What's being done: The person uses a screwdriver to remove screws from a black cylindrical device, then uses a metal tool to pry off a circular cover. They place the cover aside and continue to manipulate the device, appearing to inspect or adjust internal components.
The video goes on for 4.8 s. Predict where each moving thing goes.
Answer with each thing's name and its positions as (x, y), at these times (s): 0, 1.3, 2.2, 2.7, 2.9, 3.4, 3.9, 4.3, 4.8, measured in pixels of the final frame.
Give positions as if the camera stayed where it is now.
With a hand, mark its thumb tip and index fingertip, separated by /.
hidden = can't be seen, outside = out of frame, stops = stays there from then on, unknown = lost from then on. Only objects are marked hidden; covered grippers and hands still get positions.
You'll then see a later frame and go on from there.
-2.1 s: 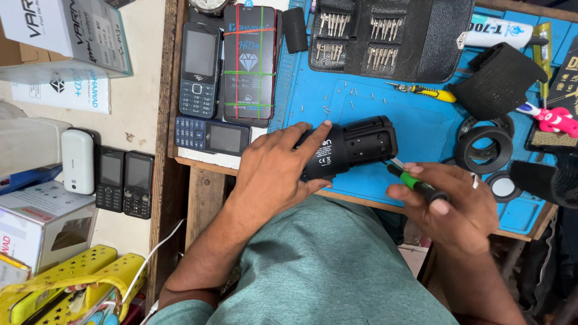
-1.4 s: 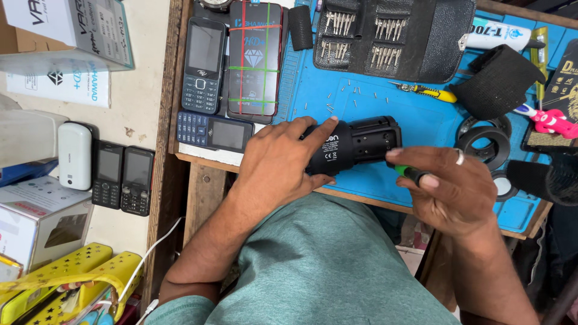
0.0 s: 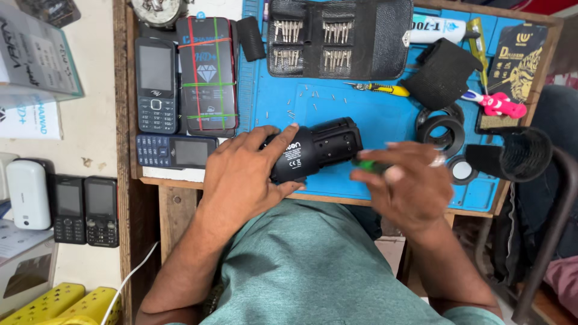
green and black screwdriver: (372, 166) (375, 159) (371, 162) (380, 160) (383, 161) (390, 162) (398, 170) (377, 168) (409, 181)
right hand: (348, 175)/(391, 155) (348, 169)/(384, 155) (348, 183)/(381, 163) (349, 180)/(391, 163) (361, 166)/(395, 159) (377, 169)/(425, 159) (382, 166)/(431, 177) (358, 173)/(387, 171) (398, 182)/(450, 186)

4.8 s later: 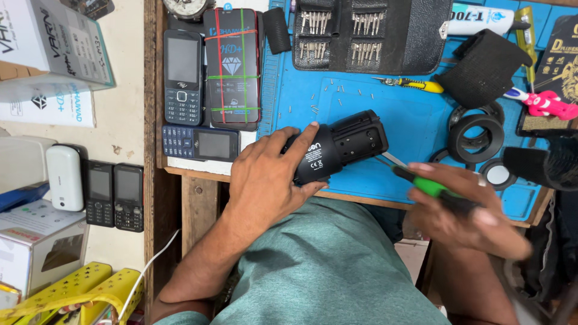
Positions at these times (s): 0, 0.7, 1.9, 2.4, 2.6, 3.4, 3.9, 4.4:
black cylindrical device: (332, 148) (330, 153) (331, 147) (331, 148) (327, 146) (323, 159) (327, 146) (333, 163)
green and black screwdriver: (430, 187) (456, 193) (395, 170) (393, 168) (399, 169) (385, 173) (454, 164) (479, 160)
left hand: (323, 188)/(315, 123) (322, 190)/(313, 134) (323, 191)/(313, 128) (320, 191)/(312, 127) (318, 191)/(310, 127) (315, 199)/(310, 128) (295, 190)/(311, 116) (314, 204)/(305, 141)
right hand: (418, 188)/(474, 194) (445, 207)/(512, 210) (376, 186)/(418, 179) (369, 190)/(416, 181) (370, 176)/(421, 172) (363, 174)/(393, 180) (437, 171)/(514, 171) (465, 164)/(539, 163)

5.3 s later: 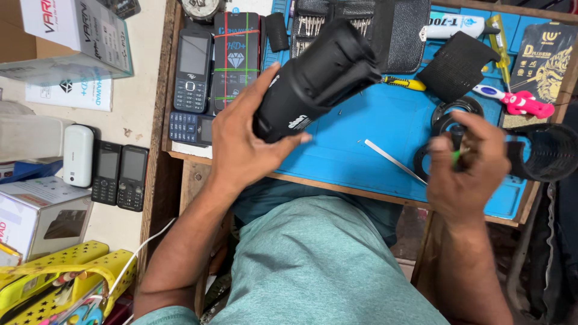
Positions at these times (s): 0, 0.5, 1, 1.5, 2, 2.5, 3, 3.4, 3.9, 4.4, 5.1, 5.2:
black cylindrical device: (312, 83) (336, 140) (333, 149) (331, 156) (308, 168) (317, 168) (320, 168) (315, 171) (313, 174) (316, 177) (327, 181) (330, 185)
green and black screwdriver: (454, 155) (411, 151) (405, 151) (404, 151) (422, 183) (442, 190) (424, 189) (483, 204) (488, 191) (461, 224) (418, 228) (422, 230)
round black cap with silver centre: (486, 174) (486, 174) (486, 174) (486, 174) (486, 174) (486, 174) (486, 174) (486, 174) (500, 169) (432, 175) (370, 181) (370, 188)
left hand: (307, 140)/(273, 67) (319, 192)/(320, 125) (321, 196)/(325, 130) (318, 197)/(314, 137) (306, 200)/(315, 149) (304, 205)/(314, 145) (308, 203)/(318, 142) (301, 205)/(314, 142) (293, 212)/(316, 149) (294, 216)/(319, 153) (302, 219)/(332, 145) (309, 219)/(338, 145)
right hand: (446, 137)/(464, 119) (376, 145)/(404, 103) (369, 149)/(392, 106) (365, 151)/(386, 113) (395, 171)/(404, 151) (431, 185)/(435, 171) (408, 184)/(421, 176) (459, 179)/(481, 174) (488, 194)/(494, 190) (438, 195)/(448, 197) (364, 221)/(386, 186) (362, 227)/(389, 185)

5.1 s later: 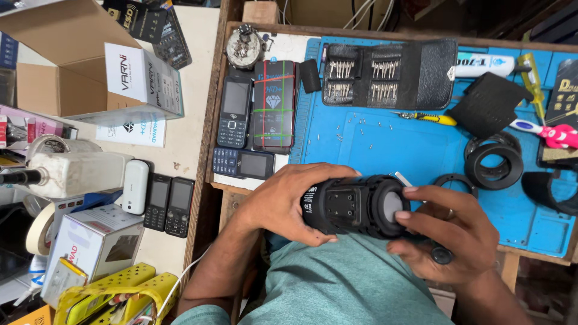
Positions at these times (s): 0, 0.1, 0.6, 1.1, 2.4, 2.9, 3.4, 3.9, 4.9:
black cylindrical device: (350, 207) (353, 210) (354, 205) (357, 199) (352, 187) (348, 184) (362, 184) (360, 189) (363, 192)
green and black screwdriver: (437, 252) (441, 253) (440, 262) (456, 244) (433, 166) (445, 224) (448, 263) (439, 262) (453, 228)
round black cap with silver centre: (390, 208) (391, 213) (386, 211) (395, 203) (383, 189) (374, 184) (409, 188) (392, 187) (397, 194)
left hand: (328, 242)/(354, 174) (334, 242)/(360, 175) (335, 231)/(359, 173) (336, 229)/(360, 165) (336, 221)/(352, 156) (333, 221)/(350, 153) (355, 216)/(351, 152) (353, 220)/(352, 156) (345, 222)/(359, 161)
right hand: (386, 245)/(405, 212) (384, 249)/(408, 211) (383, 242)/(404, 222) (397, 243)/(416, 220) (380, 160)/(384, 157) (386, 208)/(395, 184) (408, 205)/(425, 210) (385, 221)/(407, 210) (388, 232)/(403, 181)

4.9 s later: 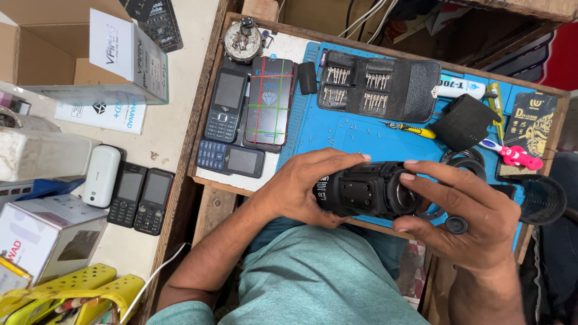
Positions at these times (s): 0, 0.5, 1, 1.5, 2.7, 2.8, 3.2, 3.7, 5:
black cylindrical device: (365, 190) (364, 184) (357, 184) (355, 181) (352, 179) (351, 181) (351, 181) (360, 186) (361, 185)
green and black screwdriver: (454, 224) (434, 221) (463, 226) (467, 226) (444, 225) (457, 224) (483, 228) (523, 233) (483, 208)
round black cap with silver centre: (405, 191) (400, 183) (392, 184) (381, 186) (376, 183) (376, 183) (372, 185) (393, 189) (396, 188)
thin black ring with screw holes: (432, 209) (432, 209) (432, 209) (434, 194) (415, 187) (416, 186) (422, 186) (497, 208) (487, 186)
left hand: (342, 219)/(365, 159) (343, 217)/(361, 153) (341, 216)/(360, 153) (339, 211)/(358, 149) (338, 207)/(354, 147) (337, 209)/(354, 147) (338, 209)/(355, 147) (337, 214)/(360, 153) (340, 215)/(362, 154)
right hand: (392, 228)/(409, 180) (377, 237)/(404, 169) (406, 226)/(442, 178) (436, 214)/(449, 193) (424, 214)/(427, 198) (423, 213)/(436, 189) (409, 209)/(422, 164) (478, 238)/(539, 185) (546, 192)/(487, 183)

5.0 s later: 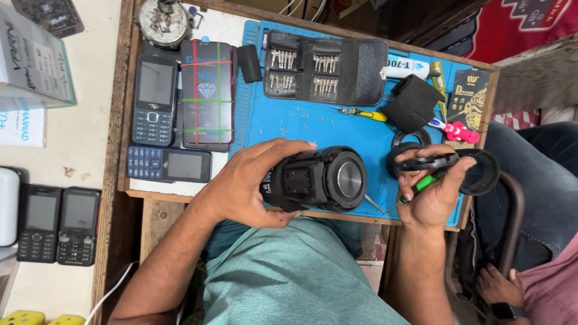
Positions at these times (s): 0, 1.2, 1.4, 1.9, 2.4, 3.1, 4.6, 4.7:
black cylindrical device: (313, 180) (332, 178) (332, 179) (330, 181) (327, 174) (332, 154) (342, 138) (342, 136)
green and black screwdriver: (424, 183) (443, 166) (437, 169) (418, 170) (407, 178) (408, 146) (406, 170) (405, 169)
round black cap with silver centre: (349, 179) (372, 174) (372, 173) (371, 169) (369, 165) hidden hidden hidden
thin black ring with screw holes: (426, 162) (395, 172) (390, 176) (372, 174) (363, 168) (365, 143) (360, 125) (359, 121)
left hand: (295, 213)/(311, 146) (312, 209)/(320, 146) (310, 211)/(319, 149) (313, 211)/(320, 150) (309, 208)/(314, 144) (328, 200)/(332, 125) (350, 165)/(356, 96) (349, 164)/(353, 78)
right hand: (474, 164)/(426, 160) (417, 150)/(403, 136) (413, 151)/(395, 138) (384, 155)/(376, 136) (377, 214)/(369, 121) (378, 175)/(371, 98) (365, 149)/(377, 125) (367, 151)/(377, 129)

